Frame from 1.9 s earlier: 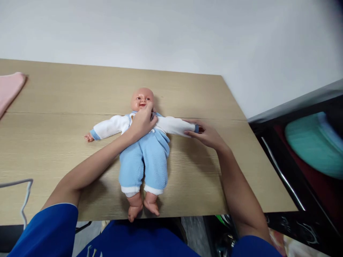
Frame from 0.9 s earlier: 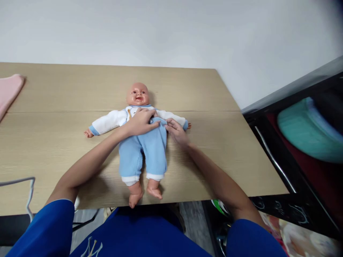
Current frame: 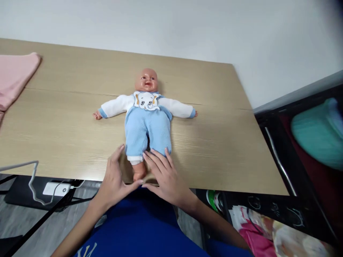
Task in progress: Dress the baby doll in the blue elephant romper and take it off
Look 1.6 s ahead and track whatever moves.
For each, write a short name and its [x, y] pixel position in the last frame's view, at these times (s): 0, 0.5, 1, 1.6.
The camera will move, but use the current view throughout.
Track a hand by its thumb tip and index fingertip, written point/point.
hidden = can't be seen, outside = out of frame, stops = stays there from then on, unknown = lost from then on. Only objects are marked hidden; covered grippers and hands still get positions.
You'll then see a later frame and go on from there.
left hand: [141, 175]/[126, 145] [128, 175]/[126, 156] [129, 174]/[129, 156] [165, 120]/[166, 108]
right hand: [140, 182]/[140, 153] [142, 170]/[141, 156] [153, 169]/[157, 156] [182, 124]/[191, 107]

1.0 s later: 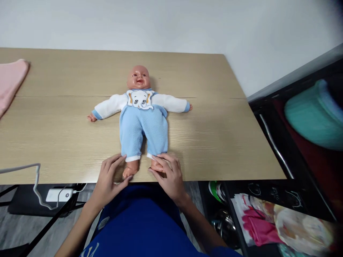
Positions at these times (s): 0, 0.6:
left hand: [128, 174]/[126, 156] [159, 117]/[159, 104]
right hand: [152, 167]/[154, 153] [177, 119]/[184, 102]

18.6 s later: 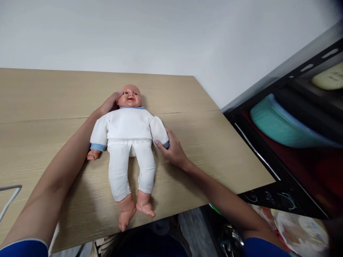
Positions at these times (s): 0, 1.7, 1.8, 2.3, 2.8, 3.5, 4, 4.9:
baby doll in white outfit: [130, 134] [130, 143] stops
blue elephant romper: hidden [161, 200] [161, 201] [161, 250] outside [139, 239] [143, 234] [141, 217]
left hand: [124, 90]/[130, 97] [154, 218]/[152, 205] [154, 221]/[153, 208] outside outside/[162, 253] outside outside/[148, 251] [138, 226]/[115, 207]
right hand: [155, 141]/[159, 128] [181, 200]/[179, 199] [182, 201]/[179, 199] [194, 255]/[186, 240] unknown

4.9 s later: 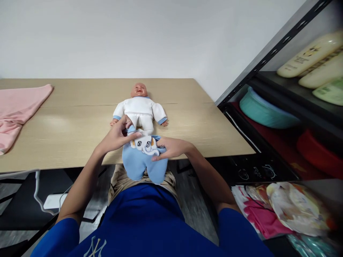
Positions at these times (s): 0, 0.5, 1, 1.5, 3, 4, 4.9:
blue elephant romper: [144, 157] [147, 156] [148, 163] [149, 167] [145, 146] [147, 139] [149, 138]
left hand: [140, 135]/[130, 130] [139, 142]/[142, 141] [135, 146]/[141, 147] [129, 169]/[134, 165] [131, 144]/[131, 138] [144, 126]/[141, 119] [145, 132]/[143, 132]
right hand: [151, 160]/[153, 154] [149, 165]/[140, 151] [156, 167]/[140, 153] [150, 161]/[138, 154] [143, 144]/[140, 137] [151, 132]/[144, 126] [163, 141]/[158, 140]

